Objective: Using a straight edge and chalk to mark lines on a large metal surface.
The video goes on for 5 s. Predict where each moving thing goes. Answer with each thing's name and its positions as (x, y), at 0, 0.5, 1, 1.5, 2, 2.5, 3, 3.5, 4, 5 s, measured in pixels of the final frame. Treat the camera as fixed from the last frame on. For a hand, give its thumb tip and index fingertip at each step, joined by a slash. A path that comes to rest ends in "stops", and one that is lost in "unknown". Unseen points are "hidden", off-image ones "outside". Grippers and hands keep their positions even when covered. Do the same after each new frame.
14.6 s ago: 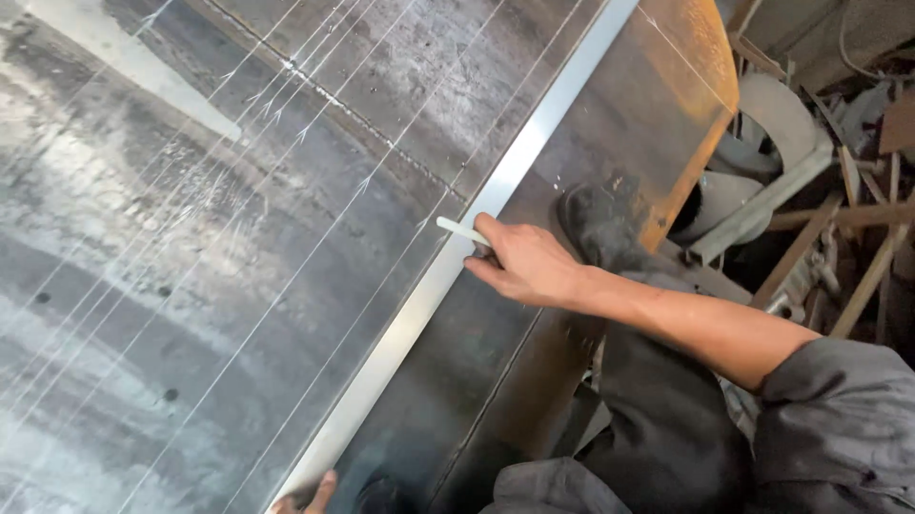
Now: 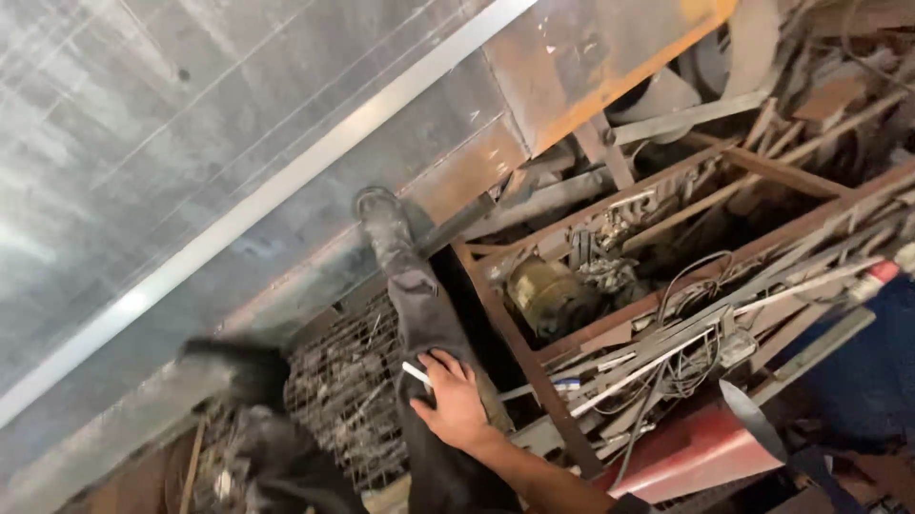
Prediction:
white chalk stick: (416, 373) (433, 358) (384, 363) outside outside outside outside outside outside outside
long aluminium straight edge: (265, 200) (265, 200) (265, 200) (265, 200) (265, 200) (265, 200) (265, 200) (265, 200) outside outside
right hand: (417, 399)/(424, 352) (432, 389)/(437, 347) (385, 384)/(402, 372) outside outside outside outside outside outside outside

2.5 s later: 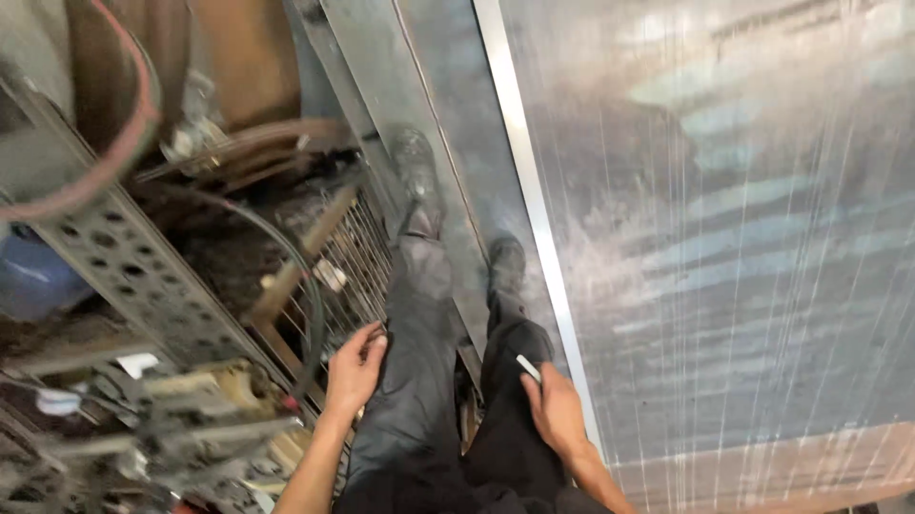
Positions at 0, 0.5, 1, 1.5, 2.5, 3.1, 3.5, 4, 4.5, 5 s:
white chalk stick: (529, 368) (541, 381) (506, 265) (375, 53) (357, 45) (358, 39) (377, 51) (398, 63) (408, 6) outside
long aluminium straight edge: (526, 171) (526, 171) (526, 171) (460, 12) (450, 14) (449, 17) (457, 4) (449, 13) (456, 25) (455, 21)
left hand: (379, 340)/(376, 323) (400, 319)/(394, 296) (347, 89)/(348, 59) outside outside outside outside outside outside outside
right hand: (526, 376)/(537, 379) (541, 392)/(543, 382) (501, 272)/(509, 281) (366, 45)/(358, 67) (347, 35)/(336, 55) (349, 29)/(338, 49) (366, 39)/(353, 58) (386, 59)/(387, 63) (398, 6)/(397, 11) outside

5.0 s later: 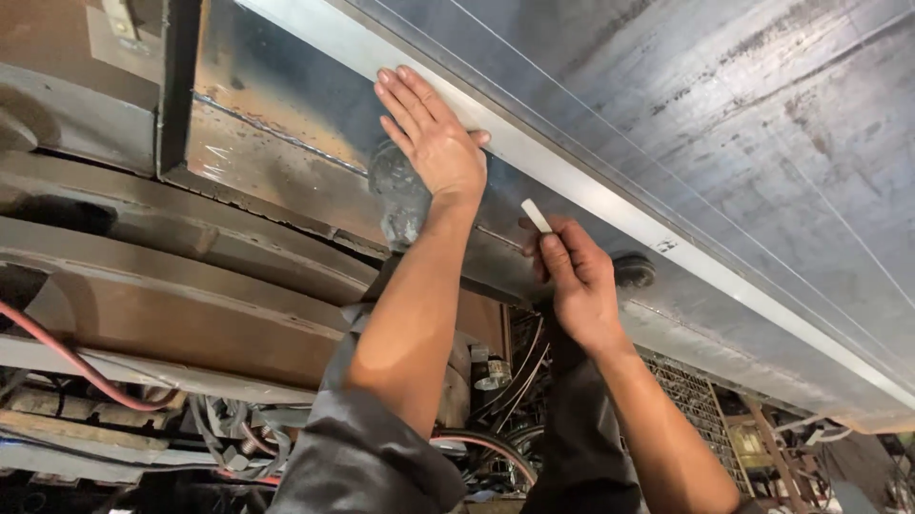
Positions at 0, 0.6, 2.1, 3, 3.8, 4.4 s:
white chalk stick: (538, 217) (497, 179) hidden (663, 213) outside outside
left hand: (480, 125)/(397, 66) (501, 127)/(396, 68) (490, 122)/(452, 89) (475, 124)/(383, 55) (491, 114)/(434, 76) (459, 87)/(407, 75)
right hand: (547, 236)/(529, 221) (523, 182)/(510, 174) unknown

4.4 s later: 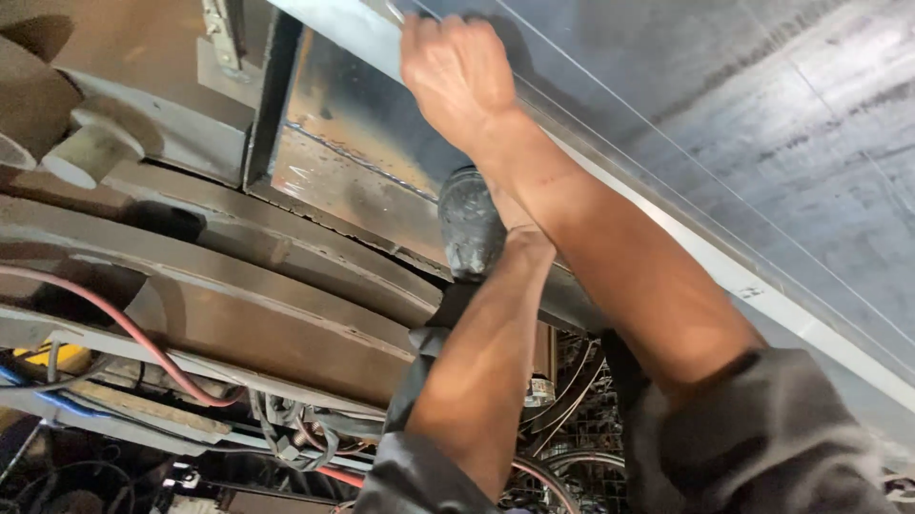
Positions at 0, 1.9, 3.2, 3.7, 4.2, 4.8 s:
white chalk stick: (395, 11) (738, 312) (847, 319) outside (857, 381) (878, 392)
left hand: (549, 135)/(493, 116) (560, 190)/(565, 173) (726, 315)/(760, 279) (685, 278)/(697, 254) (744, 330)/(771, 294) (858, 386)/(886, 364)
right hand: (433, 64)/(425, 28) (751, 340)/(757, 324) (844, 343)/(853, 334) outside (870, 395)/(869, 390) (894, 400)/(897, 390)

